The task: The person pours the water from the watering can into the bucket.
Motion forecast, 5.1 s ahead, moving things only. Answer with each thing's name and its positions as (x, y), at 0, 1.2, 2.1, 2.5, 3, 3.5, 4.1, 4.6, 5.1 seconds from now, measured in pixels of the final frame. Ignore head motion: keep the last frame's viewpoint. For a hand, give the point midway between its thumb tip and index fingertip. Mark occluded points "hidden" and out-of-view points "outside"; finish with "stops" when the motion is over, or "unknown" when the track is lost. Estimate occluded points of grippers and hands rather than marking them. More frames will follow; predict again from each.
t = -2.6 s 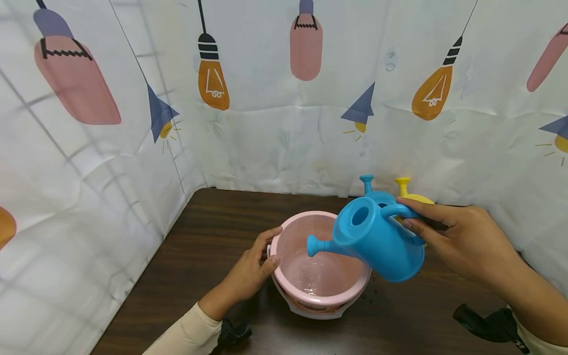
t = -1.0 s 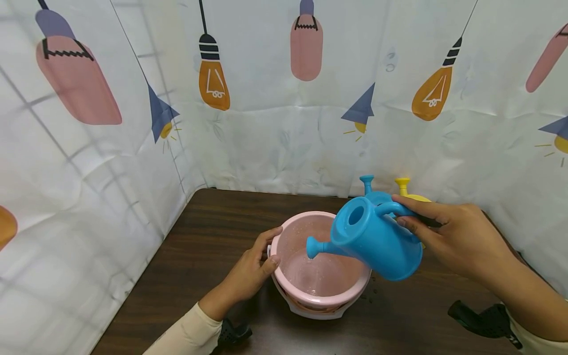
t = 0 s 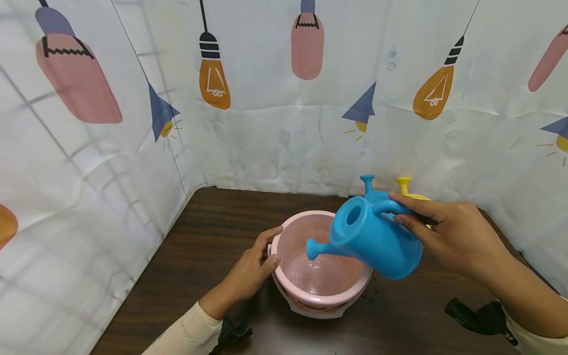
blue plastic watering can: (375, 239) (374, 238) (370, 239) (368, 239) (365, 239) (362, 239) (360, 239) (365, 236) (380, 235)
right hand: (393, 213) (386, 211) (374, 211) (367, 211) (360, 210) (353, 211) (351, 210) (363, 208) (401, 211)

